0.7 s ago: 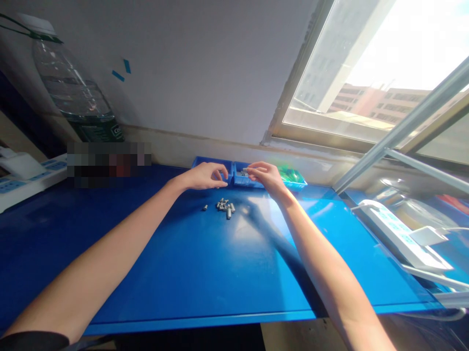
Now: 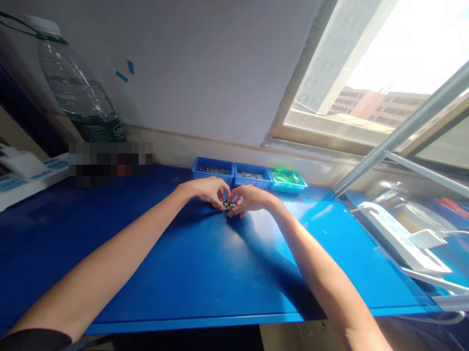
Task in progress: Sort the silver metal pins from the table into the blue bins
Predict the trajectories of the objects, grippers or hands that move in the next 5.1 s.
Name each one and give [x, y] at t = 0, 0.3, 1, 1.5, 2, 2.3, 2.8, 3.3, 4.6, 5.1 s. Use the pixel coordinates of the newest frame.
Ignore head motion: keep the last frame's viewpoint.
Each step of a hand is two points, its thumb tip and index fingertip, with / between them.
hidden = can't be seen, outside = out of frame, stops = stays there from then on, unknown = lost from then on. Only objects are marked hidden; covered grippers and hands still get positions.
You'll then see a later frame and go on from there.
short silver metal pin: [222, 204] [225, 198] [225, 172] hidden hidden hidden hidden hidden hidden hidden
silver metal pin: [230, 212] [239, 199] [238, 187] [246, 174] [250, 174] hidden hidden hidden hidden hidden
short silver metal pin: hidden hidden hidden [219, 198] [220, 198] [227, 188] [221, 168] hidden hidden hidden
short silver metal pin: hidden hidden hidden hidden hidden hidden hidden [228, 189] [223, 170] [222, 171]
left hand: [222, 212]/[228, 203] [223, 204]/[227, 199] [226, 172]/[226, 168] [227, 189]/[227, 188] [218, 200]/[222, 199] [226, 193]/[231, 188] [222, 166]/[223, 161] [228, 193]/[230, 190] [224, 167]/[224, 167] [223, 167]/[223, 165]
right hand: [230, 218]/[229, 206] [239, 205]/[236, 197] [237, 189]/[239, 188] [252, 173]/[250, 171] [251, 166]/[251, 169] [241, 193]/[243, 193] [244, 203]/[246, 202] [243, 192]/[243, 195] [243, 217]/[243, 210] [243, 211]/[242, 208]

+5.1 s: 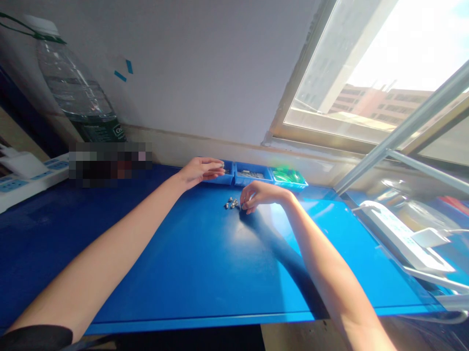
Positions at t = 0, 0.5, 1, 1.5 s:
silver metal pin: [244, 207] [241, 185] [235, 171] hidden
left hand: [223, 166]/[223, 165] [227, 202]/[228, 199] [226, 209]/[228, 204] [226, 205]/[226, 203]
right hand: [244, 211]/[243, 207] [240, 182]/[246, 182] [239, 169]/[237, 170] [235, 185]/[237, 187]

